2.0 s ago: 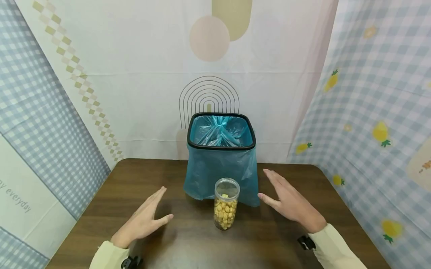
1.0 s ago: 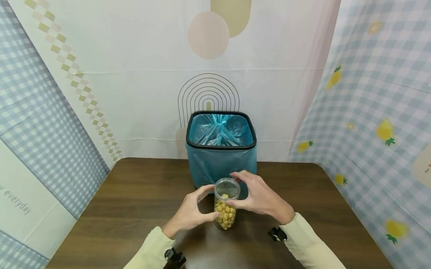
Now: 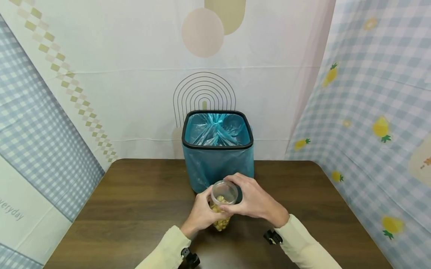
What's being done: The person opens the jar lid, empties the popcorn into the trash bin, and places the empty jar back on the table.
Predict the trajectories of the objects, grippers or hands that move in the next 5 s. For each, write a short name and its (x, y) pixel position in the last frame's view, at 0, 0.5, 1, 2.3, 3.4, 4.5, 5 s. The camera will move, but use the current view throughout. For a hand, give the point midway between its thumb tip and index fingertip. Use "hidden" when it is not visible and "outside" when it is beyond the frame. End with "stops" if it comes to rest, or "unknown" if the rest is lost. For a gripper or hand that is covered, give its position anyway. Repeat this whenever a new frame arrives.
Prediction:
clear plastic jar: (222, 208) (213, 204) (208, 203) (203, 208) stops
clear round jar lid: (224, 191) (224, 194) (218, 195) (215, 202) stops
yellow popcorn: (220, 217) (210, 207) (203, 204) (200, 213) stops
left hand: (230, 198) (226, 201) (216, 200) (212, 207) stops
right hand: (223, 193) (222, 194) (218, 197) (211, 205) (213, 203) (215, 202) (217, 201)

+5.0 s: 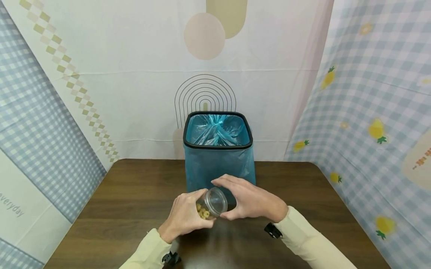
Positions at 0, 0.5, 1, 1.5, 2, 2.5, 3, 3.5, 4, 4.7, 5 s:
clear plastic jar: (205, 206) (205, 207) (205, 207) (205, 207) (205, 207) (200, 205) (180, 204) (177, 204) (174, 204) (159, 171) (162, 147)
clear round jar lid: (217, 200) (217, 200) (218, 201) (218, 201) (217, 202) (226, 201) (238, 222) (240, 234) stops
yellow popcorn: (203, 211) (203, 212) (203, 212) (203, 212) (203, 213) (197, 210) (178, 209) (175, 210) (173, 209) (157, 176) (158, 153)
left hand: (215, 206) (215, 206) (215, 207) (216, 207) (215, 207) (208, 204) (189, 201) (186, 201) (183, 200) (167, 170) (170, 148)
right hand: (217, 198) (218, 201) (218, 202) (218, 200) (217, 202) (226, 201) (237, 222) (238, 233) (239, 231) (261, 168) (251, 142)

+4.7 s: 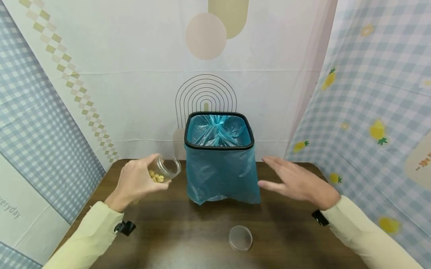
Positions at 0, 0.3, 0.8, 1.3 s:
clear plastic jar: (159, 172) (162, 147) (174, 128) (180, 128)
yellow popcorn: (157, 177) (159, 153) (133, 131) (146, 122)
left hand: (168, 170) (171, 148) (183, 130) (194, 128)
right hand: (262, 169) (253, 143) (243, 133) unknown

